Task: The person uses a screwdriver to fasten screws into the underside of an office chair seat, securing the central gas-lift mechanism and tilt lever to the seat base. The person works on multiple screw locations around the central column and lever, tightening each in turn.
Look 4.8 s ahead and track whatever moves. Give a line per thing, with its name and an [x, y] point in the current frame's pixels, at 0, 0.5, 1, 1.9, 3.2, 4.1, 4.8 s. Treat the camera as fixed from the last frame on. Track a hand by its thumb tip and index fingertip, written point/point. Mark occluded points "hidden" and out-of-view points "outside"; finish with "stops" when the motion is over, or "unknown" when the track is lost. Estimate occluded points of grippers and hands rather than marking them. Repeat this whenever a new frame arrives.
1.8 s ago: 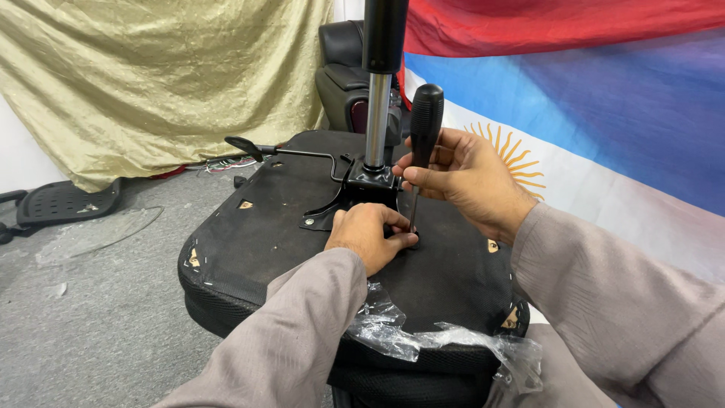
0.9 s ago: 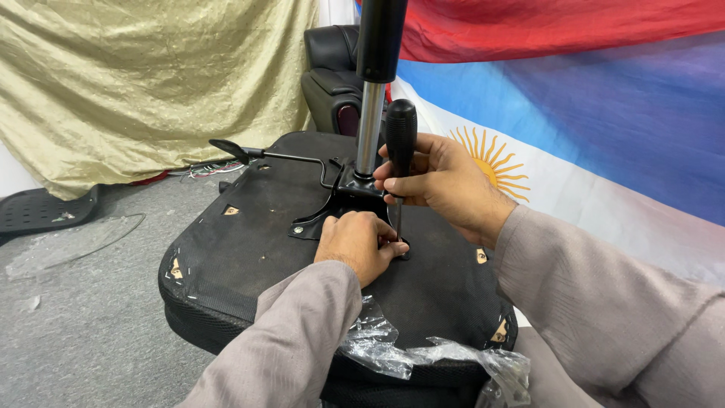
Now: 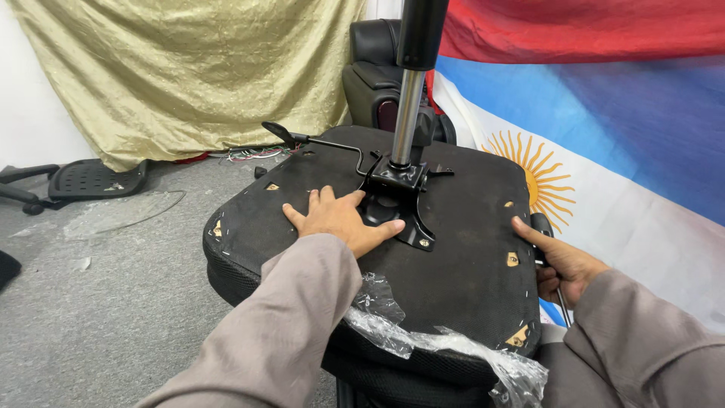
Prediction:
black-handled screwdriver: [546, 249] [545, 230] hidden hidden [515, 167] [469, 132] [446, 143]
black office chair seat with gas lift: [379, 238] [382, 237] [373, 244] [378, 247] [355, 254] stops
left hand: [401, 229]/[359, 195] [195, 221]/[234, 247] [227, 312]/[259, 319] [273, 341]/[283, 349] [414, 233]/[416, 215] [403, 237]/[411, 230] [431, 239]/[424, 232]
right hand: [516, 223]/[526, 251] [519, 217]/[499, 239] [545, 221]/[502, 255] [533, 215]/[509, 227] [509, 151]/[492, 157] [457, 153]/[452, 128] [439, 167]/[425, 128]

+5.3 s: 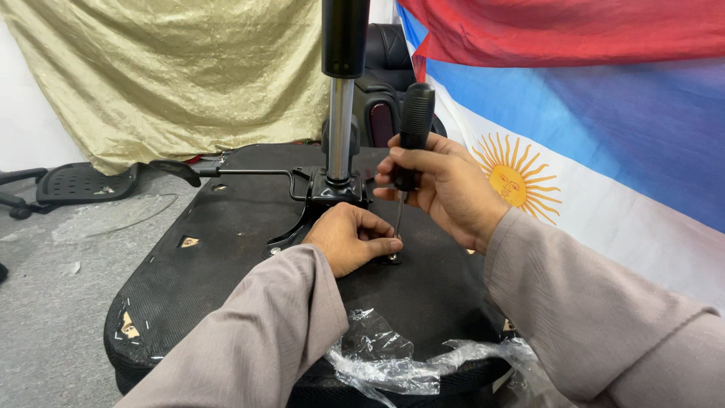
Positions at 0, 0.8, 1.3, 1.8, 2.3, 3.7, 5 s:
right hand: [400, 155]/[394, 144] [363, 135]/[401, 160] [370, 136]/[397, 166] [395, 131]/[404, 155] [387, 136]/[401, 161] [374, 133]/[399, 170] [371, 131]/[397, 173]

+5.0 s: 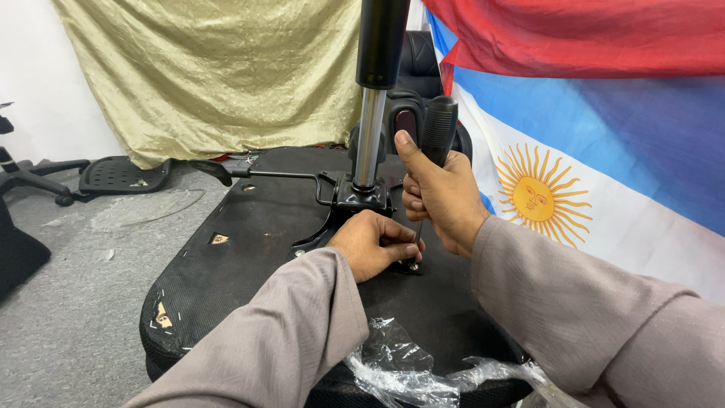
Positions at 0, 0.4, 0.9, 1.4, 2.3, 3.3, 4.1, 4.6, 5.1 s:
right hand: [402, 135]/[426, 177] [393, 136]/[424, 175] [402, 145]/[432, 178] [397, 147]/[431, 182] [411, 174]/[417, 168] [412, 179]/[415, 140] [404, 173]/[416, 162] [416, 172]/[415, 144] [418, 172]/[414, 150]

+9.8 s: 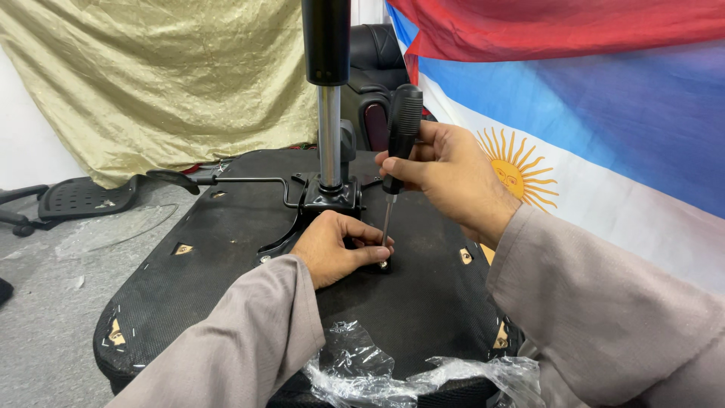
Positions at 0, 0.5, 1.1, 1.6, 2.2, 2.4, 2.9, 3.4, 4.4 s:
right hand: [388, 163]/[383, 147] [379, 174]/[381, 147] [385, 160]/[381, 143] [379, 169]/[380, 143] [382, 168]/[388, 149] [383, 163]/[385, 141] [377, 165]/[380, 141] [371, 171]/[395, 152] [378, 163]/[382, 136]

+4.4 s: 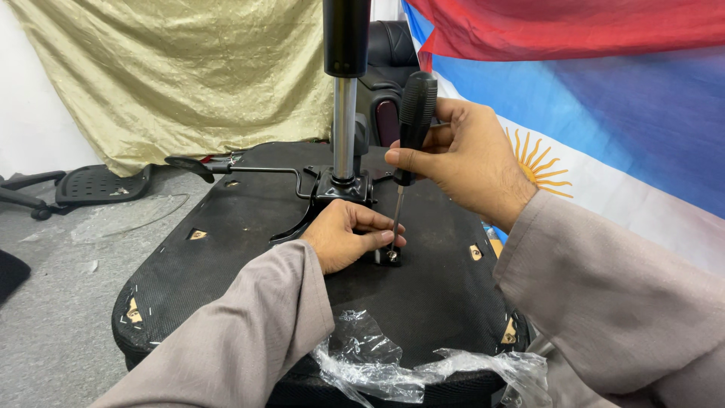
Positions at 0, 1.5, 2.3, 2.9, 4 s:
left hand: [391, 237]/[399, 231] [401, 245]/[402, 234] [398, 244]/[400, 235] [401, 244]/[405, 235] [401, 249]/[400, 239]

